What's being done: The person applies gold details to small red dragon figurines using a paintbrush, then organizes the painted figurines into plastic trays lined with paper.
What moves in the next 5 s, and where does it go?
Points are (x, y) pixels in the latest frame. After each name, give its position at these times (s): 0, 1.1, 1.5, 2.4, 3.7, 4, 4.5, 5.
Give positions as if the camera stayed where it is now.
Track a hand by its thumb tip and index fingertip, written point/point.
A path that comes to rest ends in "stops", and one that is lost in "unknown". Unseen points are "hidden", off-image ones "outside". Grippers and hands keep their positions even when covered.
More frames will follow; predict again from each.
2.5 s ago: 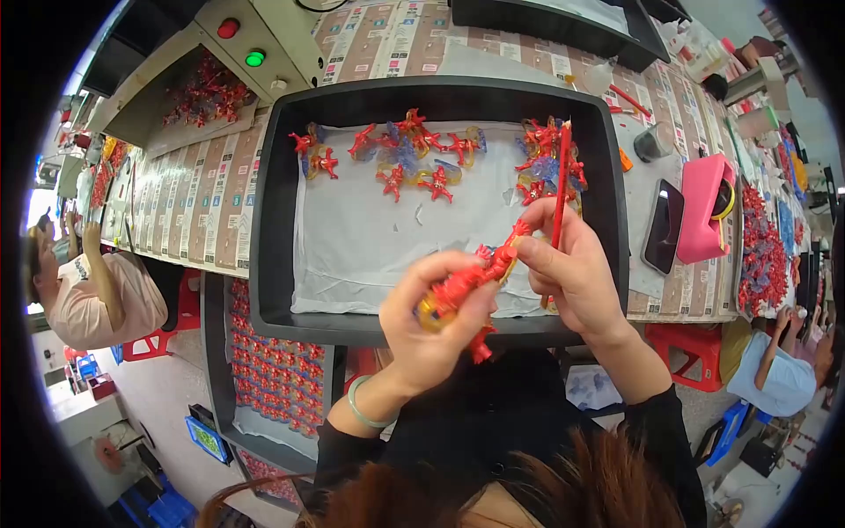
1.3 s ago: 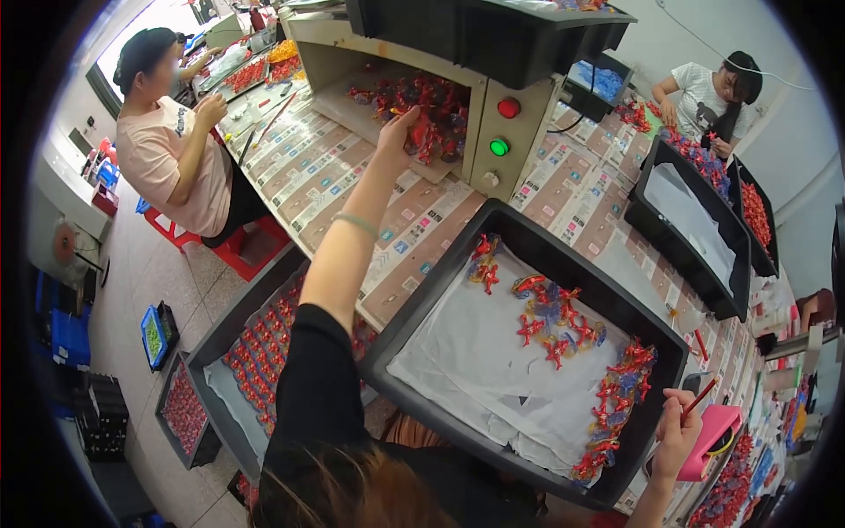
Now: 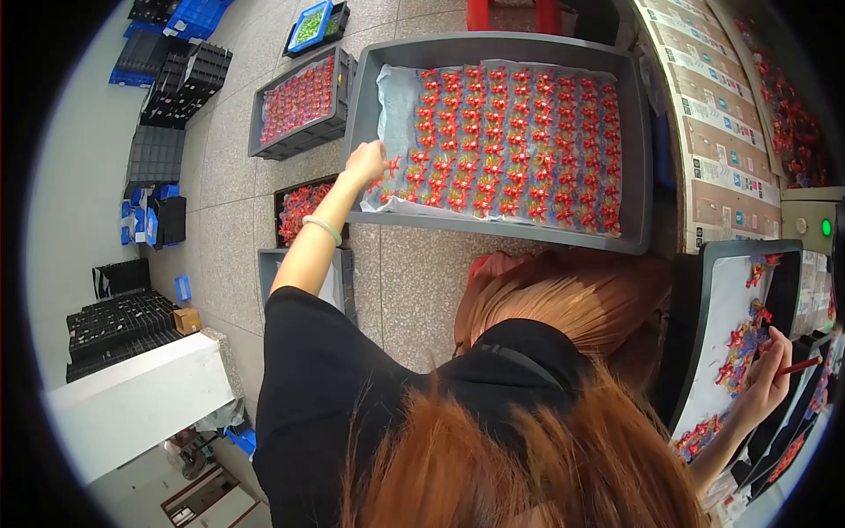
red-handled paintbrush: (797, 367) (786, 416) (782, 428) (755, 357) (699, 444) (703, 485) (692, 491) (710, 507)
red dragon figurine: hidden hidden hidden hidden (685, 439) (702, 454) (702, 439) (715, 451)
left hand: (391, 162)/(381, 153) (394, 152)/(393, 140) (389, 145)/(392, 142) (715, 196)/(723, 200) (684, 439)/(698, 435) (708, 452)/(722, 452) (711, 432)/(711, 429) (705, 456)/(715, 438)
right hand: (777, 345)/(773, 330) (768, 405)/(769, 389) (765, 417)/(768, 401) (758, 341)/(771, 332) (701, 437)/(711, 433) (715, 457)/(717, 457) (702, 464)/(707, 457) (712, 496)/(724, 477)

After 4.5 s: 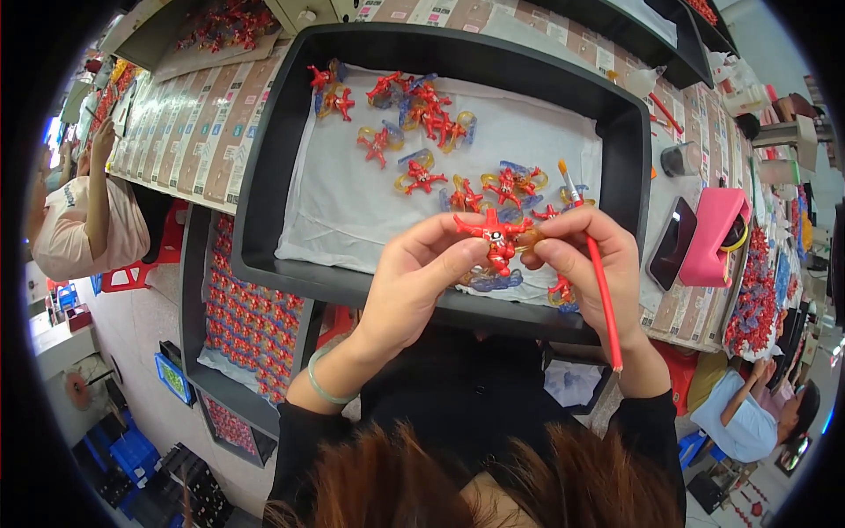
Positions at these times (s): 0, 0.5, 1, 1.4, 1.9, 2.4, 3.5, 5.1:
red-handled paintbrush: (597, 268) (625, 268) (691, 229) (552, 170) (581, 255) (587, 261) (661, 180) (586, 272)
red dragon figurine: (496, 243) (511, 232) (467, 224) (429, 258) (444, 255) (454, 275) (447, 284) hidden
red dragon figurine: (512, 186) (512, 186) (512, 186) (514, 170) (486, 217) (500, 242) (420, 204) (457, 255)
red dragon figurine: hidden hidden hidden hidden (513, 182) (513, 182) (513, 182) (511, 202)
left hand: (470, 241)/(487, 222) (500, 265)/(509, 213) (439, 241)/(475, 211) (394, 210)/(431, 223) (455, 217)/(460, 203) (467, 227)/(479, 215) (449, 226)/(470, 218) (483, 240)/(476, 192)
right hand: (545, 247)/(540, 232) (597, 262)/(571, 221) (605, 187)/(590, 201) (527, 158)/(528, 146) (515, 229)/(522, 196) (540, 242)/(530, 225) (594, 148)/(577, 147) (530, 231)/(535, 205)

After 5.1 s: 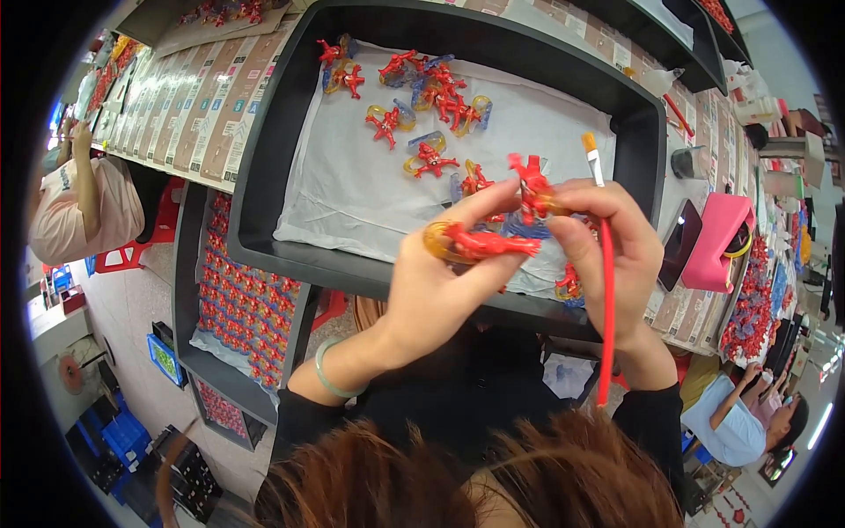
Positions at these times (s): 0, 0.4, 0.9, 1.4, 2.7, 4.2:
red-handled paintbrush: (606, 271) (654, 239) (647, 257) (680, 235) (626, 154) (649, 179)
red dragon figurine: hidden (478, 286) (478, 286) (451, 299) (234, 377) (222, 341)
red dragon figurine: (473, 244) (448, 219) (449, 223) (437, 218) (228, 374) (229, 343)
red dragon figurine: (535, 193) (503, 200) (504, 202) (498, 213) (237, 365) (248, 354)
left hand: (503, 231)/(496, 180) (489, 229)/(509, 206) (496, 239)/(505, 206) (459, 236)/(510, 217) (235, 368)/(235, 371) (227, 343)/(217, 335)
right hand: (551, 224)/(558, 198) (586, 221)/(568, 207) (539, 237)/(549, 234) (633, 172)/(586, 148) (574, 101)/(554, 89) (592, 122)/(570, 107)

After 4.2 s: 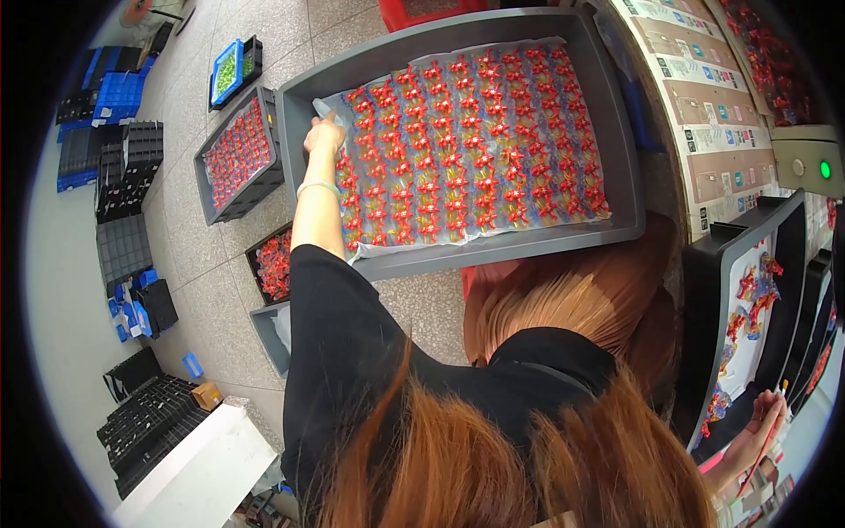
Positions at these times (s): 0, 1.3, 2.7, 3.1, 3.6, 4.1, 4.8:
red-handled paintbrush: (766, 442) (763, 443) (754, 444) (744, 429) (737, 333) (737, 449) (731, 451)
red dragon figurine: (331, 127) (332, 144) hidden hidden hidden hidden hidden
red dragon figurine: (735, 322) (735, 322) (735, 322) (735, 322) (744, 321) (746, 397) (747, 400)
left hand: (336, 136)/(332, 116) (327, 136)/(327, 132) (334, 152)/(333, 143) (322, 128)/(323, 119) (736, 292)/(751, 291) (750, 397)/(757, 385) (734, 421)/(754, 387)
right hand: (778, 408)/(778, 392) (774, 411)/(776, 394) (766, 411)/(770, 395) (756, 392)/(753, 382) (748, 325)/(753, 315) (745, 417)/(751, 410) (738, 425)/(750, 417)

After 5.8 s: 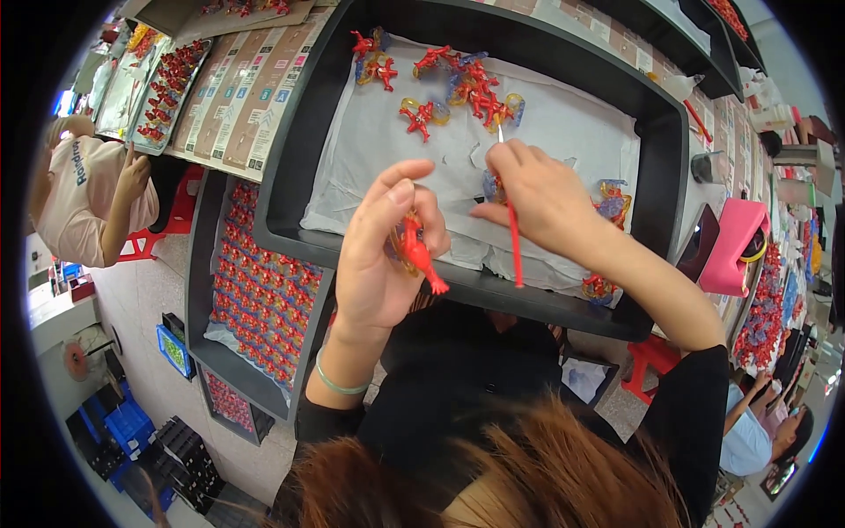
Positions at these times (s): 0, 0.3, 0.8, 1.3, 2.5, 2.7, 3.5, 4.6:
red-handled paintbrush: (511, 211) (577, 187) (628, 251) (602, 284) (552, 223) (550, 213) (640, 256) (624, 250)
red dragon figurine: (415, 248) (413, 253) (464, 287) (500, 308) (397, 262) (405, 270) (454, 273) (457, 286)
red dragon figurine: (495, 186) (511, 161) (539, 235) (536, 223) (412, 182) (395, 188) (415, 213) (448, 209)
red dragon figurine: (555, 221) (555, 221) hidden hidden (525, 212) (521, 208) (527, 200) (513, 194)
left hand: (376, 176)/(426, 185) (405, 181)/(431, 178) (503, 229)/(504, 216) (540, 266)/(513, 182) (390, 181)/(427, 156) (418, 196)/(431, 168) (469, 213)/(461, 182) (446, 208)/(496, 200)
right hand: (491, 201)/(505, 168) (525, 176)/(539, 156) (576, 228)/(571, 207) (568, 238)/(570, 217) (536, 201)/(547, 182) (533, 197)/(544, 183) (570, 222)/(617, 203) (553, 206)/(568, 178)

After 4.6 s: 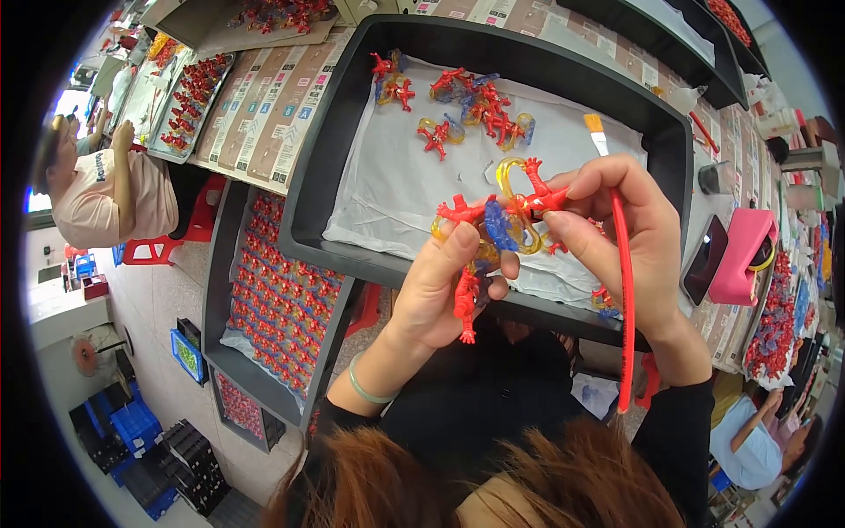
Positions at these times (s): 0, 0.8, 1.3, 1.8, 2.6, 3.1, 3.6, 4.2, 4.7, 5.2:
red-handled paintbrush: (623, 257) (677, 254) (542, 344) (439, 289) (462, 174) (466, 176) (491, 157) (477, 172) (486, 157) (539, 114)
red dragon figurine: (470, 293) (485, 301) (428, 360) (235, 381) (243, 344) (243, 342) (233, 338) (240, 335) stops
red dragon figurine: (462, 222) (450, 229) (387, 325) (222, 383) (249, 344) (245, 340) (245, 340) hidden hidden hidden
red dragon figurine: (522, 209) (521, 207) (446, 329) (226, 364) (245, 332) hidden hidden hidden hidden hidden
left hand: (460, 221)/(507, 214) (499, 245)/(496, 206) (408, 321)/(450, 297) (227, 368)/(230, 365) (255, 342)/(243, 335) (244, 339)/(243, 337) (232, 342)/(224, 337) (238, 341)/(232, 337) (249, 341)/(248, 343) (262, 357)/(264, 354)
right hand: (557, 219)/(570, 192) (619, 226)/(597, 209) (483, 331)/(451, 343) (385, 252)/(362, 232) (437, 164)/(433, 152) (436, 157)/(430, 150) (461, 142)/(451, 135) (446, 153)/(440, 140) (463, 147)/(454, 135) (514, 111)/(500, 98)

